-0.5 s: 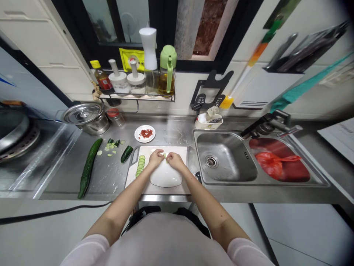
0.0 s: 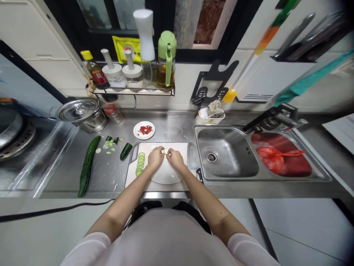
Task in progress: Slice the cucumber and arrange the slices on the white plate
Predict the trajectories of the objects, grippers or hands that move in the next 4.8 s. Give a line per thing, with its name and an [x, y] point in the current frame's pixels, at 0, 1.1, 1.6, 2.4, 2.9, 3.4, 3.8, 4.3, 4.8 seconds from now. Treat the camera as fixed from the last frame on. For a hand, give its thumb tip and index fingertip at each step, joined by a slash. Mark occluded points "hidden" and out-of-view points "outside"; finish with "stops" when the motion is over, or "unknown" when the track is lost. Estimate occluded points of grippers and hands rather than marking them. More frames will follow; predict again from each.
thin cucumber slice: [139, 173] [139, 173] [139, 173] [139, 173] [139, 173] [139, 173] [139, 173] [142, 173] [160, 171]
left hand: [162, 154]/[164, 149] [164, 154]/[165, 151] [164, 153]/[165, 151] [163, 153]/[165, 150] [136, 172]/[135, 168] [139, 175]/[134, 174] [138, 176]/[135, 175] [139, 173]/[138, 172] [159, 169]/[154, 166]
right hand: [169, 154]/[168, 153] [168, 157]/[167, 156] [168, 157]/[167, 156] [168, 157]/[168, 155] [185, 161]/[183, 159] [184, 165]/[181, 164] [184, 167]/[182, 166] [181, 166]/[179, 165] [162, 167]/[161, 169]

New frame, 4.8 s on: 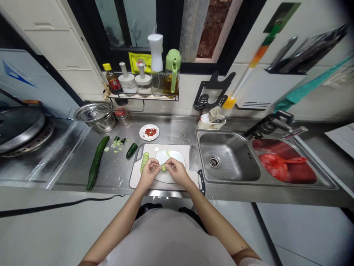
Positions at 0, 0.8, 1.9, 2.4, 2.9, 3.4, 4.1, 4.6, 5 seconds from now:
thin cucumber slice: [164, 168] [165, 166] [165, 164] [164, 161] [165, 161] [168, 158] [167, 154] stops
left hand: [163, 165]/[158, 163] [167, 166]/[165, 159] [166, 165]/[164, 152] [167, 164]/[162, 150] [168, 164]/[163, 149] [167, 160]/[165, 150] [167, 156]/[166, 152] [164, 156]/[166, 153] [164, 156]/[166, 153]
right hand: [166, 164]/[165, 166] [169, 168]/[168, 170] [169, 167]/[166, 167] [168, 166]/[167, 167] [168, 166]/[168, 169] [170, 162]/[171, 162] [171, 154]/[169, 154] stops

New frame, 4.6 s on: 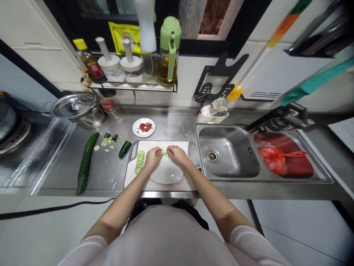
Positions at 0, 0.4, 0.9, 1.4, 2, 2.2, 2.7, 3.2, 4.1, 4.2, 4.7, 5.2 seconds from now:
thin cucumber slice: [138, 171] [138, 171] [138, 171] [138, 171] [138, 171] [138, 171] [138, 171] [138, 171] [140, 170] [140, 169] [160, 161] [165, 159]
left hand: [160, 155]/[162, 151] [161, 154]/[163, 152] [162, 154]/[162, 153] [163, 153]/[163, 152] [162, 154]/[163, 153] [162, 154]/[163, 153] [157, 154]/[158, 154] [136, 171]/[136, 169] [138, 171]/[137, 171] [140, 169]/[138, 169] [159, 161]/[156, 156] [166, 160]/[163, 157]
right hand: [169, 151]/[167, 152] [169, 151]/[168, 152] [168, 151]/[168, 151] [169, 151]/[168, 151] [173, 152]/[173, 152] [173, 151]/[174, 151] [179, 151]/[178, 151] [192, 163]/[189, 164] [187, 165]/[185, 167] [187, 165]/[185, 167] [167, 159]/[166, 155] [167, 156]/[168, 157]

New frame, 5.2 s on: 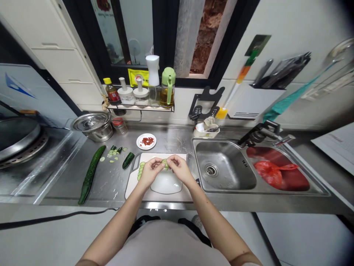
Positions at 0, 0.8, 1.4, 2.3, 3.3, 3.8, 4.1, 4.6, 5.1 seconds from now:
thin cucumber slice: [165, 163] [166, 167] [166, 165] [170, 168] [174, 174] stops
left hand: [166, 164]/[163, 162] [164, 163]/[166, 164] [167, 166]/[164, 158] [171, 170]/[169, 163] [173, 174]/[174, 170] stops
right hand: [167, 160]/[167, 162] [166, 165]/[168, 167] [167, 167]/[168, 168] [172, 171]/[172, 173] [179, 180]/[176, 178] stops

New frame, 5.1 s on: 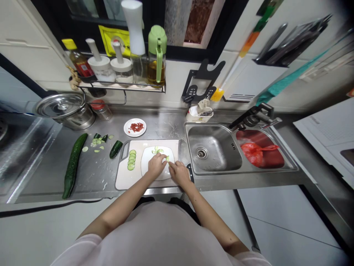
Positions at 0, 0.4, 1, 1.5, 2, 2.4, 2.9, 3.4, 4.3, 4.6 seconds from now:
thin cucumber slice: [131, 167] [131, 167] [131, 167] [131, 167] [131, 167] [130, 164] [148, 158] [151, 154] [153, 151] [154, 151]
left hand: [166, 160]/[167, 157] [166, 160]/[166, 157] [150, 168]/[151, 165] [128, 169]/[127, 167] [130, 167]/[126, 167] [133, 166]/[130, 165] [148, 157]/[145, 154] [148, 150]/[150, 150] [152, 151]/[149, 142] [154, 153]/[151, 143]
right hand: [170, 167]/[169, 162] [170, 167]/[168, 162] [177, 163]/[176, 160] [177, 162]/[175, 161] [177, 163]/[175, 161] [177, 163]/[175, 161] [150, 156]/[149, 155] [154, 151]/[154, 153] [157, 153]/[156, 148] [153, 153]/[157, 154]

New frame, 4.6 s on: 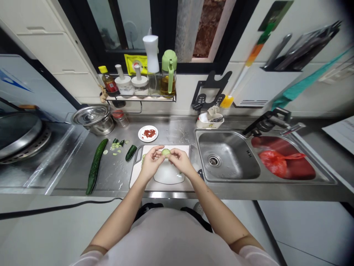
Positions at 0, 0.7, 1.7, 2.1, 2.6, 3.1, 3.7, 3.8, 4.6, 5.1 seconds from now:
thin cucumber slice: [166, 153] [166, 155] [166, 156] [166, 154] [170, 157] [176, 163] [178, 164] [178, 165] stops
left hand: [166, 155]/[163, 147] [167, 158]/[162, 146] [168, 160]/[164, 150] [169, 158]/[165, 150] [172, 160]/[168, 155] [176, 165]/[173, 163] [175, 167]/[175, 166] [175, 167]/[175, 166] [178, 165]/[177, 165] [178, 165]/[177, 166]
right hand: [166, 155]/[169, 157] [168, 157]/[170, 160] [168, 163]/[166, 161] [168, 161]/[167, 162] [172, 161]/[173, 163] [180, 163]/[179, 164] [182, 164]/[181, 164] [182, 164]/[182, 165] [184, 165]/[186, 166] [185, 165]/[185, 166]

